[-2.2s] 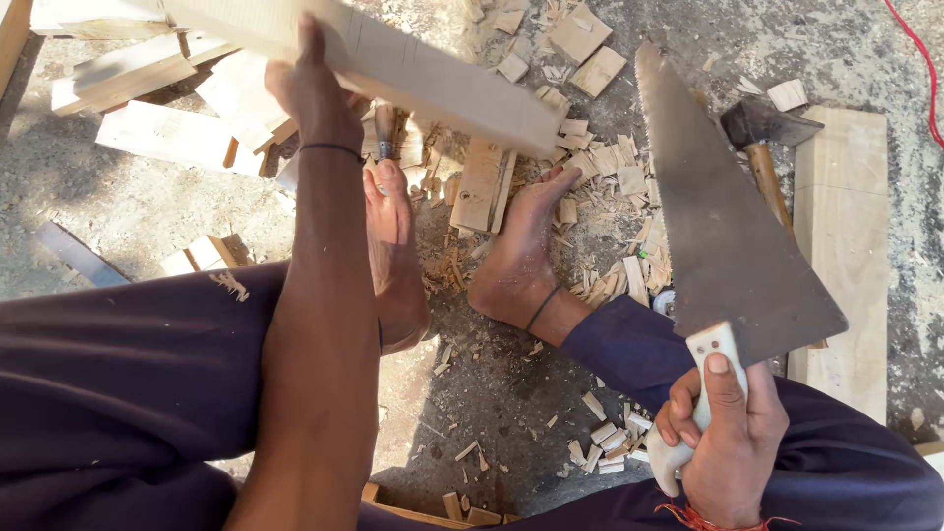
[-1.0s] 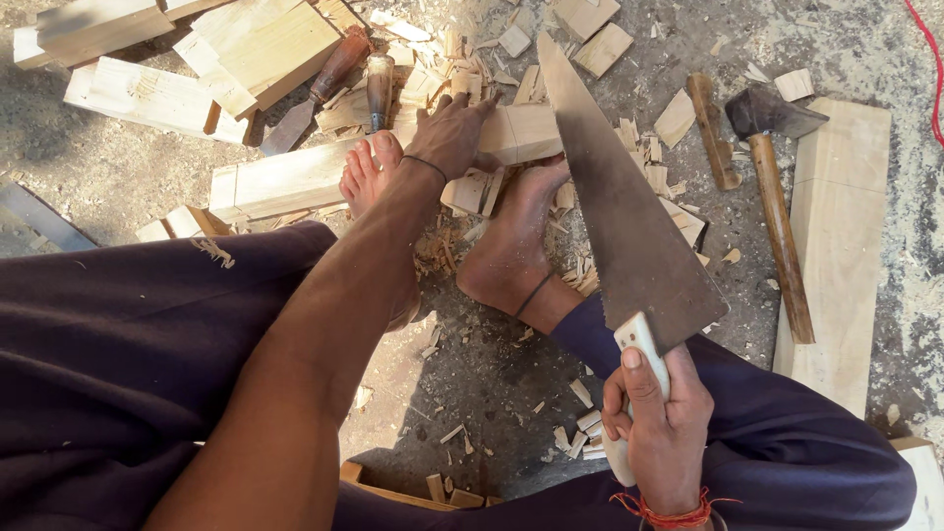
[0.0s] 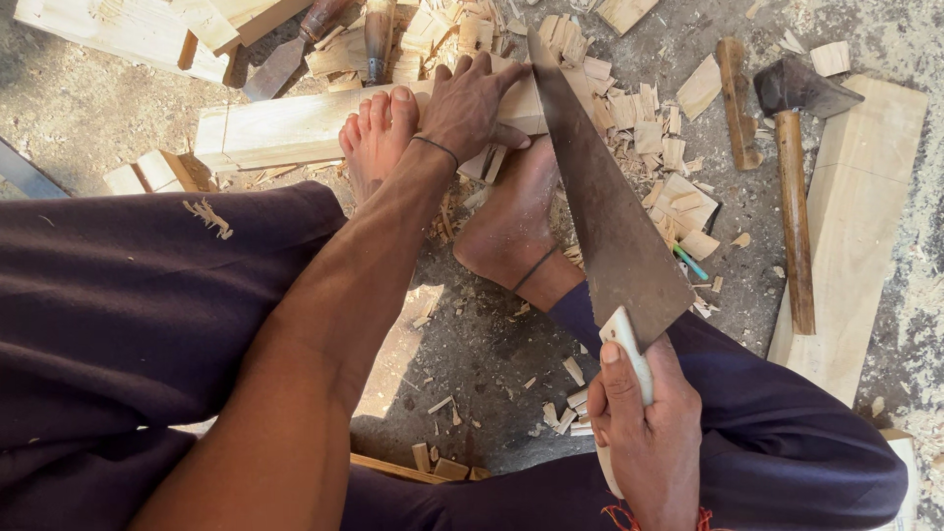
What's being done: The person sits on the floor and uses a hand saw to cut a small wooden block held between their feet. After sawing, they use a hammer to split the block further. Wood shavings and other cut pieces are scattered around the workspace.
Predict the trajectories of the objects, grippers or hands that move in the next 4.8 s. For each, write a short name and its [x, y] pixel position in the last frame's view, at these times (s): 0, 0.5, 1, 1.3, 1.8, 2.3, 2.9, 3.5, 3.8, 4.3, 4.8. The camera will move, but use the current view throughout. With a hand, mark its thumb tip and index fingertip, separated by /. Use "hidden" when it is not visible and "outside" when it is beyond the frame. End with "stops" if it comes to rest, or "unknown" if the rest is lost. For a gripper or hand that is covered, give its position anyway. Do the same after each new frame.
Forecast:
hand saw with white handle: [611, 233] [611, 217] [604, 210] [594, 184] [605, 216] [603, 214] [622, 246] [606, 230] [579, 173] [569, 153] [560, 142]
right hand: [609, 344]/[598, 332] [610, 321]/[597, 319] [603, 314]/[592, 312] [595, 279]/[586, 294] [607, 319]/[595, 331] [607, 313]/[596, 317] [617, 351]/[603, 347] [606, 334]/[599, 319] [583, 284]/[576, 291] [574, 254]/[572, 269] [566, 236]/[565, 256]

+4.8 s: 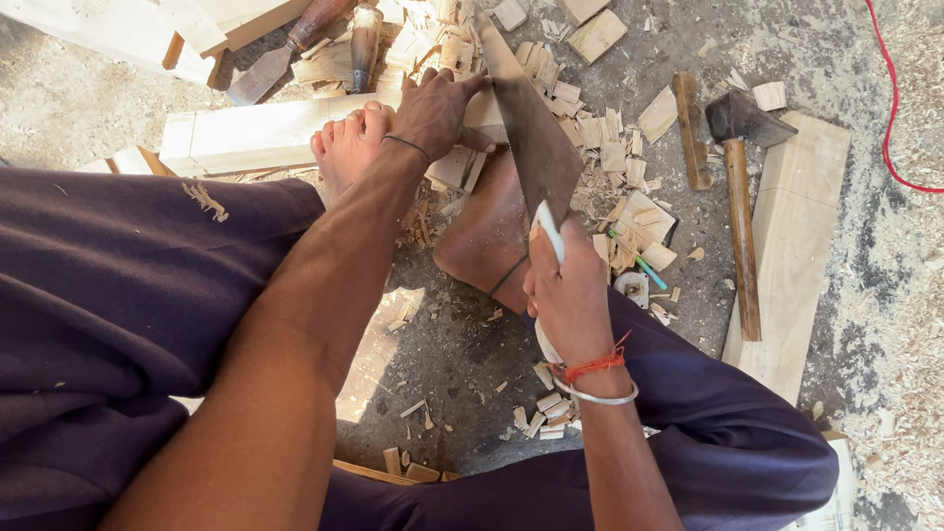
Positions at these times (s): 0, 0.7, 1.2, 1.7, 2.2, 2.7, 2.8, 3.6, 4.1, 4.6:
hand saw with white handle: [534, 155] [569, 260] [606, 284] [543, 168] [544, 168] [549, 180] [540, 164] [604, 301] [592, 279] [568, 233]
right hand: [538, 241]/[537, 261] [571, 358]/[568, 346] [619, 414]/[616, 375] [550, 268]/[540, 280] [548, 272]/[540, 288] [555, 286]/[547, 295] [543, 262]/[536, 276] [606, 419]/[601, 392] [597, 387]/[597, 367] [566, 331]/[566, 330]

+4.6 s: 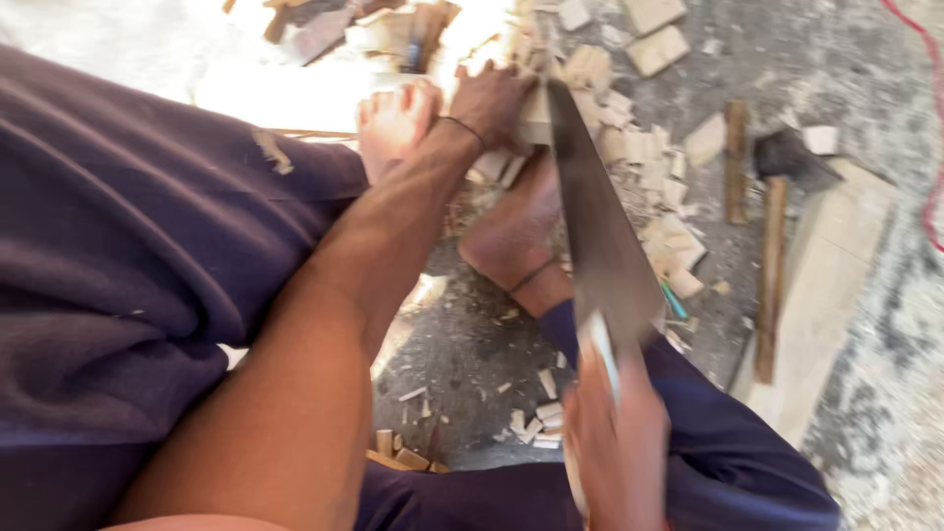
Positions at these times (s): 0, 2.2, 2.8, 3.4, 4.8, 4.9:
hand saw with white handle: [602, 243] [604, 291] [591, 187] [582, 162] [630, 326] [606, 260]
left hand: [522, 162]/[536, 81] [519, 159]/[528, 95] stops
right hand: [585, 342]/[583, 341] [593, 404]/[602, 374] [588, 282]/[580, 295] [570, 236]/[563, 249] [619, 419]/[610, 411] [597, 357]/[597, 352]

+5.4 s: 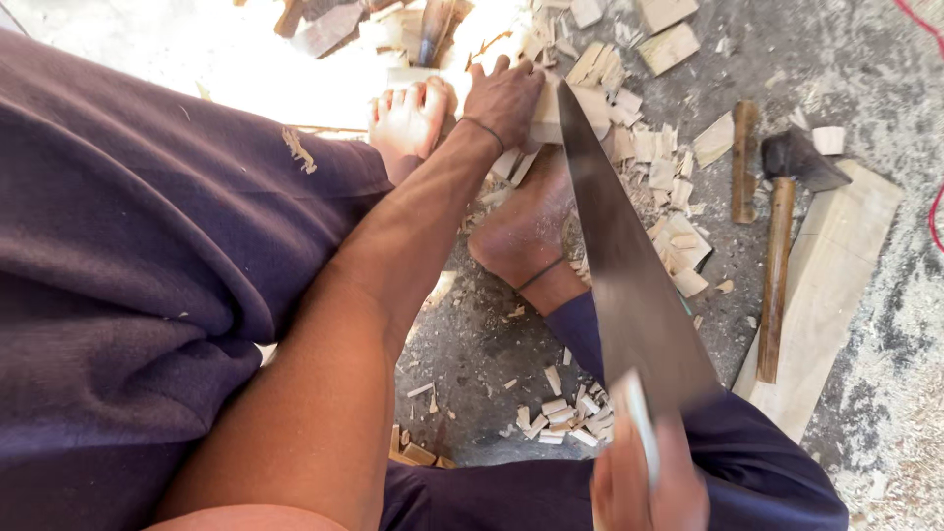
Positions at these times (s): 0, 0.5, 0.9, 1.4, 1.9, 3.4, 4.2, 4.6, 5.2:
hand saw with white handle: [630, 288] [642, 324] [619, 288] [606, 248] [668, 336] [650, 324] [601, 224] [697, 350] [700, 301]
left hand: [526, 157]/[538, 84] [526, 147]/[539, 77] [529, 155]/[536, 92] [524, 153]/[526, 101] [524, 154]/[529, 93] [520, 155]/[528, 86] [520, 153]/[526, 96] [526, 153]/[525, 73] [514, 138]/[516, 72]
right hand: [625, 412]/[632, 376] [606, 414]/[613, 372] [600, 421]/[608, 387] [602, 375]/[602, 362] [646, 456]/[649, 425] [636, 463]/[641, 427] [589, 329]/[592, 311] [681, 480]/[688, 448] [673, 448]/[686, 412]

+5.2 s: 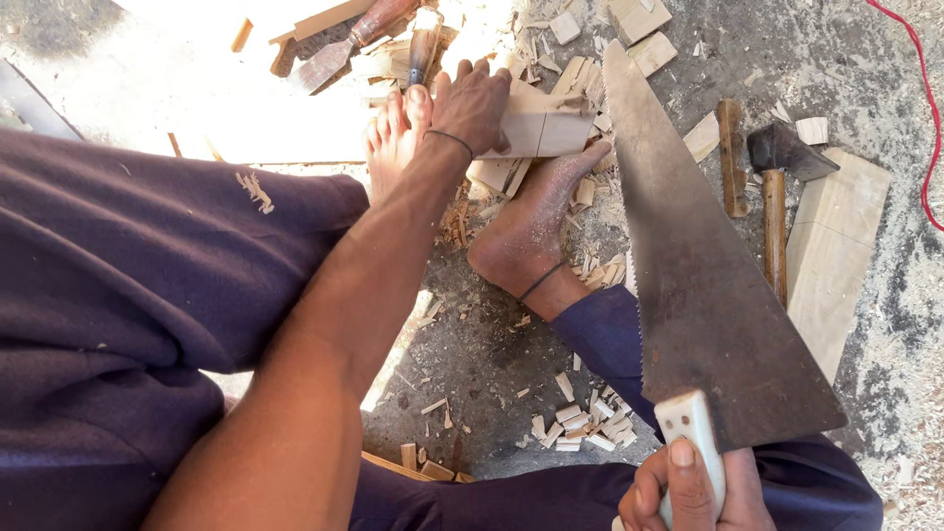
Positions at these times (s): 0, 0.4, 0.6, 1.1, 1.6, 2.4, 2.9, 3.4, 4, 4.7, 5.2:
hand saw with white handle: [702, 295] [681, 292] [680, 293] [640, 292] [629, 300] [618, 299] [634, 341] [601, 258] [687, 305] [669, 283] [649, 287]
left hand: [506, 152]/[503, 89] [502, 158]/[501, 97] [508, 157]/[497, 97] [515, 178]/[517, 88] [533, 174]/[520, 92] [518, 169]/[517, 96] [515, 175]/[516, 112] [516, 168]/[515, 107] [536, 131]/[506, 93] [481, 118]/[501, 94] [487, 110]/[508, 99]
right hand: [690, 443]/[699, 407] [668, 430]/[662, 416] [669, 427]/[659, 419] [632, 431]/[629, 403] [636, 449]/[647, 410] [616, 432]/[626, 391] [635, 460]/[641, 430] [594, 343]/[591, 340] [683, 469]/[687, 430] [654, 417]/[651, 392] [638, 421]/[633, 399]

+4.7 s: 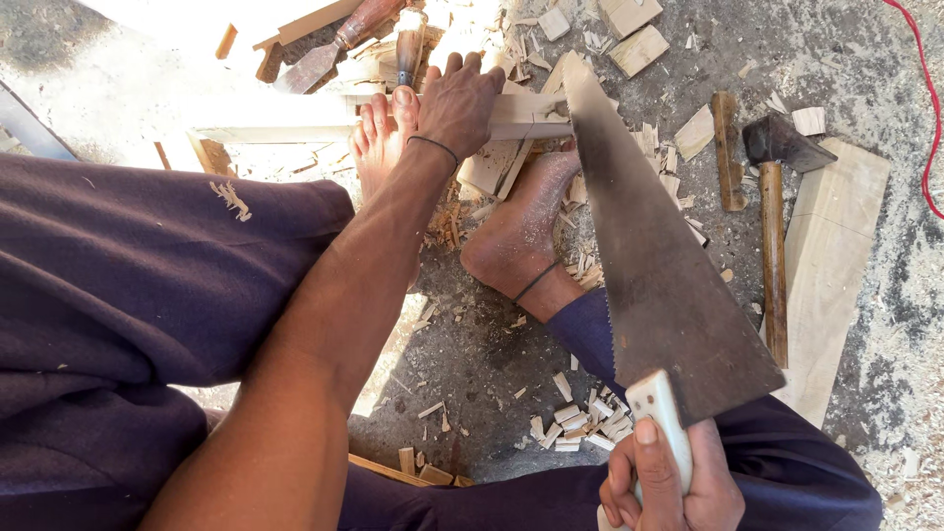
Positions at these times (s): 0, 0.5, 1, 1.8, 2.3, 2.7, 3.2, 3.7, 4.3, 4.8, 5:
hand saw with white handle: [664, 280] [643, 285] [619, 266] [595, 208] [587, 186] [592, 201] [588, 206] [586, 205] [570, 168] [568, 171] [598, 256]
left hand: [473, 118]/[492, 93] [478, 109]/[500, 97] [517, 176]/[520, 87] [535, 176]/[533, 88] [532, 175]/[531, 88] [527, 173]/[530, 88] stops
right hand: [650, 417]/[648, 392] [634, 422]/[629, 399] [613, 386]/[607, 359] [586, 317]/[579, 310] [579, 293]/[573, 296] [580, 302]/[574, 308] [579, 311]/[569, 315] [579, 306]/[570, 298] [564, 265]/[559, 267] [564, 271]/[558, 280] [593, 375]/[593, 348]

